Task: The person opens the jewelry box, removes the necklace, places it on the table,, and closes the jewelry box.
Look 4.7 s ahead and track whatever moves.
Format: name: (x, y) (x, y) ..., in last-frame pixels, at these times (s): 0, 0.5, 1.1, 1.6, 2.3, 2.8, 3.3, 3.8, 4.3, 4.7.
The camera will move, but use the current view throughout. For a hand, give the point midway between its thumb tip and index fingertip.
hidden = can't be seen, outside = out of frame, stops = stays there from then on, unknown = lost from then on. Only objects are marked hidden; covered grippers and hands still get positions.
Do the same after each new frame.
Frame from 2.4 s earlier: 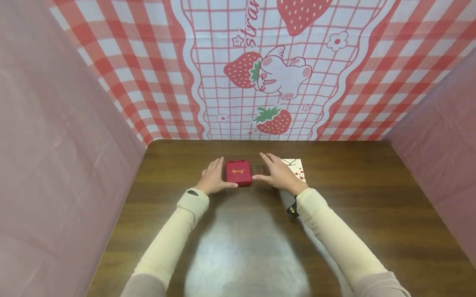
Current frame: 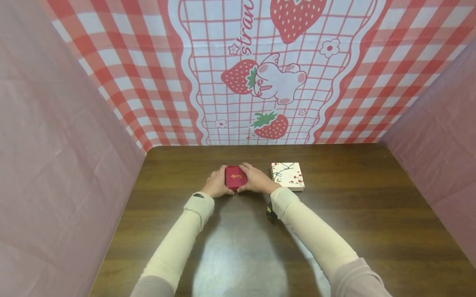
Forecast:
left hand: (236, 179) (236, 180) (237, 179) (237, 180) (240, 179) (242, 178) (243, 179) (245, 179) stops

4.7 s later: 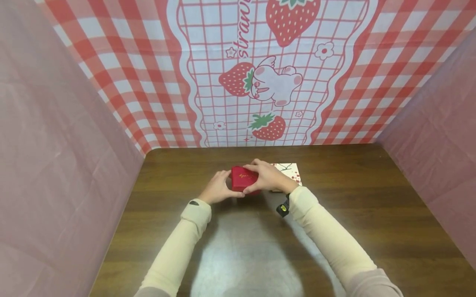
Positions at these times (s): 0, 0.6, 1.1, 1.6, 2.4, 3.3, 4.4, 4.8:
red jewelry box lid with gold lettering: (244, 177) (247, 172) (250, 172) (257, 176) (267, 184) (274, 204) (273, 223) (274, 224)
red jewelry box base: (242, 189) (243, 187) (236, 179) stops
left hand: (245, 182) (242, 181) (239, 178) (238, 178) (235, 179) (234, 178) unknown
right hand: (248, 179) (251, 173) (254, 174) (260, 177) (270, 186) (277, 206) (276, 223) (277, 225)

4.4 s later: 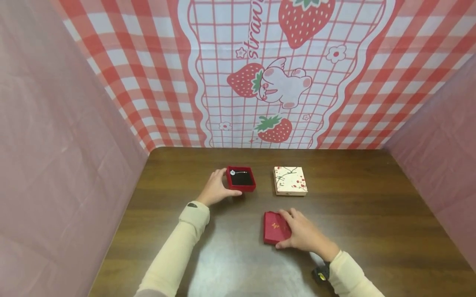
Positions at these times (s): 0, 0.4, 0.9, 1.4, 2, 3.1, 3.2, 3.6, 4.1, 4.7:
right hand: (280, 227) (281, 229) (280, 229) (282, 223) (280, 217) (271, 196) (270, 195) (267, 190) (264, 186) (257, 183)

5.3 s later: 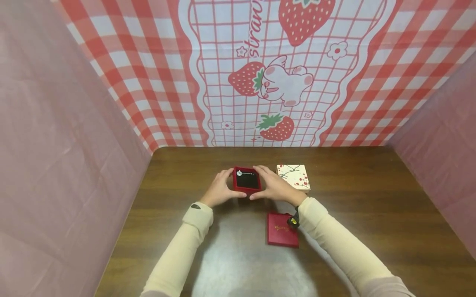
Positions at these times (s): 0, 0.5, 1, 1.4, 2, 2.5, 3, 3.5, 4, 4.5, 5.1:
black foam jewelry insert: (247, 180) (247, 180) (248, 180) (248, 180) (247, 181) (245, 181) (243, 183) (241, 184) (241, 184) (241, 184) (235, 184)
right hand: (256, 181) (254, 180) (254, 181) (254, 181) (253, 181) (253, 180) (251, 181) (249, 184) (249, 183) (249, 183) (243, 177)

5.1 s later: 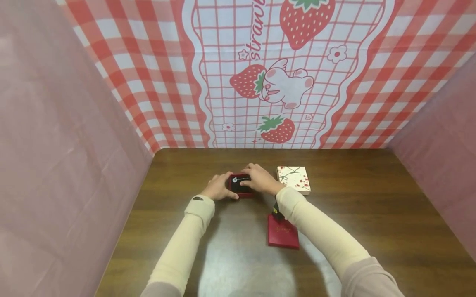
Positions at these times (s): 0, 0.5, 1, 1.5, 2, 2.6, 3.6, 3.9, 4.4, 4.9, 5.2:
right hand: (244, 178) (242, 180) (240, 183) (244, 185) (248, 186) (249, 184) (248, 174) (248, 171) stops

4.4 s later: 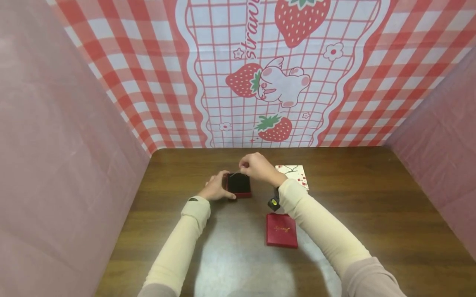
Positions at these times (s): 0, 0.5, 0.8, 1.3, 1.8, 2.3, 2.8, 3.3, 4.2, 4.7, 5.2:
silver pendant necklace: (237, 173) (237, 172) (237, 172) (238, 173) (238, 173) (239, 169) (240, 165) (240, 166) (247, 171) (250, 158) (250, 159)
black foam jewelry insert: (239, 182) (238, 183) (238, 182) (239, 181) (238, 181) (238, 179) (240, 178) (240, 184) (246, 198) (245, 186) (244, 184)
left hand: (237, 184) (236, 185) (236, 182) (234, 182) (234, 180) (234, 178) (236, 174) (237, 177) (248, 187) (243, 177) (239, 175)
right hand: (245, 168) (246, 168) (245, 168) (246, 168) (245, 167) (247, 163) (249, 160) (249, 159) (250, 157) (257, 147) (262, 143)

